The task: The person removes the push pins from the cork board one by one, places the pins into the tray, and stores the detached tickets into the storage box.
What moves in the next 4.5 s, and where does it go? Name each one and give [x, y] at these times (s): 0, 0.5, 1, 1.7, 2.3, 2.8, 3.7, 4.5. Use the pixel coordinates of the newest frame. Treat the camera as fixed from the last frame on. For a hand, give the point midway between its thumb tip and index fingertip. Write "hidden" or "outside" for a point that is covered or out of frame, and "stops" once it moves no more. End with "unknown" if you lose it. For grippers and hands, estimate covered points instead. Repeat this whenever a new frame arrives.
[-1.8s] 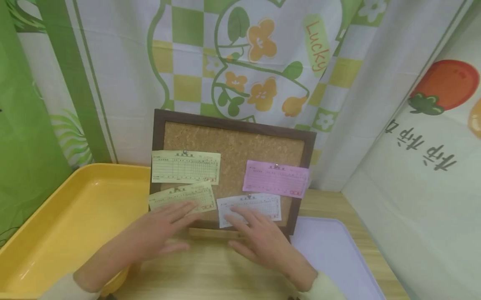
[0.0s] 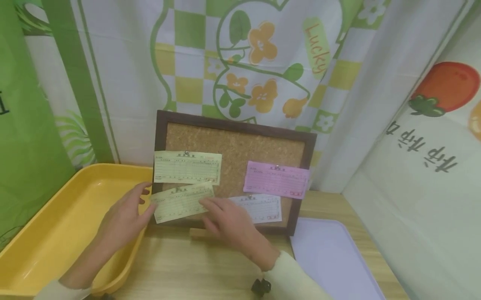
right hand: [205, 208] [197, 203] [190, 196] [183, 192] stops

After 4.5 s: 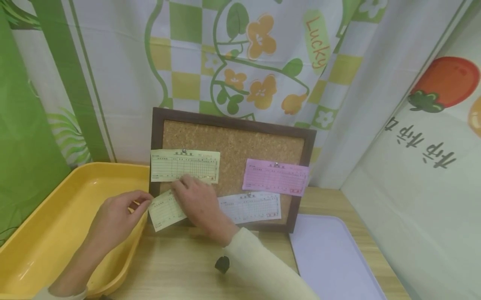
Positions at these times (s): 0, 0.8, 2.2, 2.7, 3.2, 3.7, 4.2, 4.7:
yellow paper ticket: [177, 207] [177, 211] [173, 216] [165, 216] [157, 219] [147, 217] [134, 217] [116, 226]
small metal push pin: hidden hidden [185, 208] [207, 209] [232, 213] [262, 217] [287, 222] [303, 229]
left hand: [155, 201] [156, 203] [150, 206] [137, 208] [130, 209] [117, 210] [101, 210] [83, 216]
right hand: [179, 189] [177, 191] [192, 210] [211, 211] [236, 215] [265, 220] [290, 225] [305, 229]

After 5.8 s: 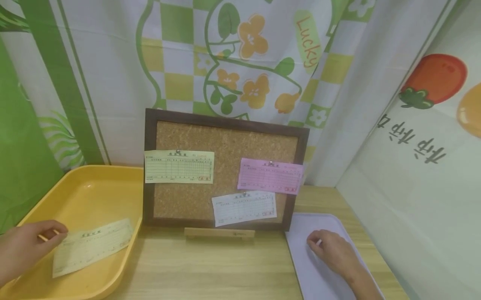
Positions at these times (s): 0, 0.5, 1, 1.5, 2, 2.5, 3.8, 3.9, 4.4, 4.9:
left hand: [73, 232] [86, 226] [129, 229] [172, 228] [197, 221] [209, 213] [219, 200] stops
right hand: [310, 241] [310, 233] [299, 223] [288, 216] [275, 212] [264, 204] [252, 197] stops

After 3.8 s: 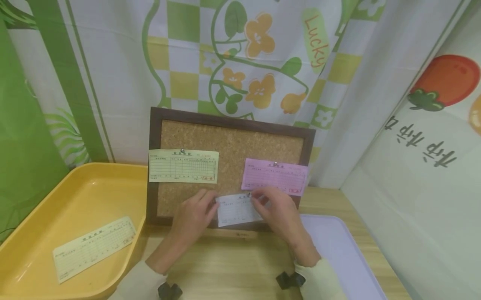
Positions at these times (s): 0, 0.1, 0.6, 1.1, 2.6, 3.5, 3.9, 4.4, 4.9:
left hand: [222, 200] [223, 200] [221, 201] [222, 202] [226, 204] [227, 205] [227, 206] [226, 208] [225, 212]

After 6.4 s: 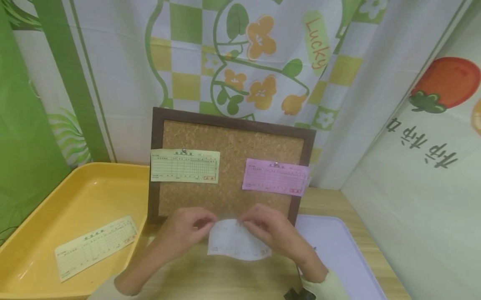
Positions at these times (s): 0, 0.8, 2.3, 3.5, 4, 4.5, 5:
white paper ticket: [238, 241] [234, 250] [195, 240] [146, 228] [128, 229] [122, 229] [108, 238]
small metal push pin: [240, 221] [241, 228] [276, 238] [313, 252] [316, 253] [319, 255] [320, 256]
left hand: [219, 222] [215, 227] [177, 229] [120, 221] [95, 225] [83, 225] [79, 228]
right hand: [246, 223] [246, 231] [278, 240] [314, 254] [318, 254] [319, 255] [321, 257]

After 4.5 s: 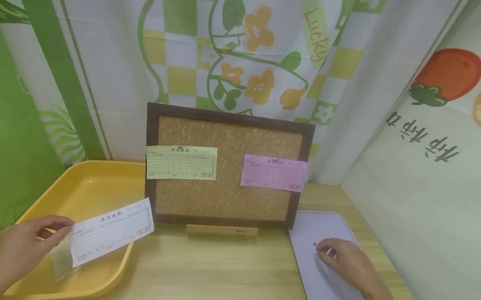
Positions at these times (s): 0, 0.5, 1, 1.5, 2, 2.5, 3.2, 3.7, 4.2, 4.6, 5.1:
white paper ticket: [113, 231] [99, 240] [103, 249] stops
left hand: [78, 225] [74, 228] [82, 229] [93, 225] [125, 214] [137, 205] [143, 187] [147, 160] [150, 150] [154, 147] [155, 149]
right hand: [319, 251] [320, 253] [319, 254] [316, 247] [292, 226] [262, 213] [230, 200] [208, 183] [193, 162] [189, 151] [188, 147]

